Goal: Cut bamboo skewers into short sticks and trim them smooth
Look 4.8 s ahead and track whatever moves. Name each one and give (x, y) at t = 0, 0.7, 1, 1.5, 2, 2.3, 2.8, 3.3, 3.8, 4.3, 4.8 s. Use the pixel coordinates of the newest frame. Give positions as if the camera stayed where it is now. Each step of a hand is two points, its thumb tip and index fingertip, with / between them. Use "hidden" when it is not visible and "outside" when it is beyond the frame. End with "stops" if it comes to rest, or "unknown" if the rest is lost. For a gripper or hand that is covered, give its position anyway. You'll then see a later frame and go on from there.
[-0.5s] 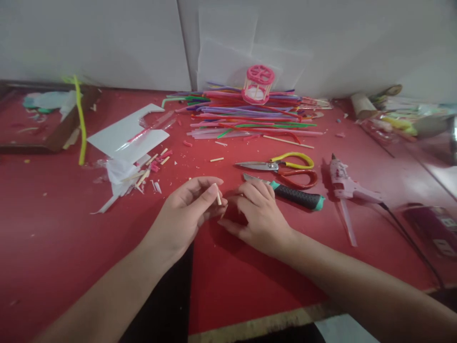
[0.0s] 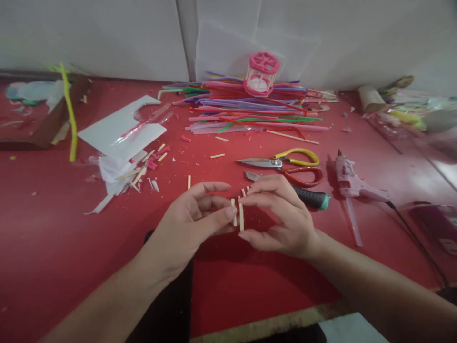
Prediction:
green and black utility knife: (291, 191) (291, 191) (291, 191) (291, 191) (291, 191) (285, 189) (281, 177) (255, 211) (259, 210) (259, 210) (263, 218)
short bamboo stick: (233, 212) (239, 225) (239, 225) (240, 226) (215, 191) (220, 195) (224, 199) (228, 204) hidden hidden hidden
short bamboo stick: (241, 217) (243, 225) (243, 225) (244, 226) (234, 214) stops
left hand: (243, 208)/(231, 190) (248, 230)/(233, 193) (250, 233)/(235, 193) (248, 236)/(236, 196) (225, 191)/(215, 182) (228, 196)/(222, 193) (235, 202)/(229, 200) (231, 211)/(233, 204) (226, 214)/(235, 212) (227, 214)/(234, 214) (224, 217)/(237, 223)
right hand: (239, 235)/(241, 205) (237, 247)/(242, 210) (235, 242)/(240, 210) (235, 241)/(241, 216) (236, 223)/(233, 201) (274, 192)/(270, 176) (284, 191)/(277, 175) (249, 225)/(243, 215) (257, 220)/(246, 217) (258, 221)/(246, 220) (257, 226)/(250, 226)

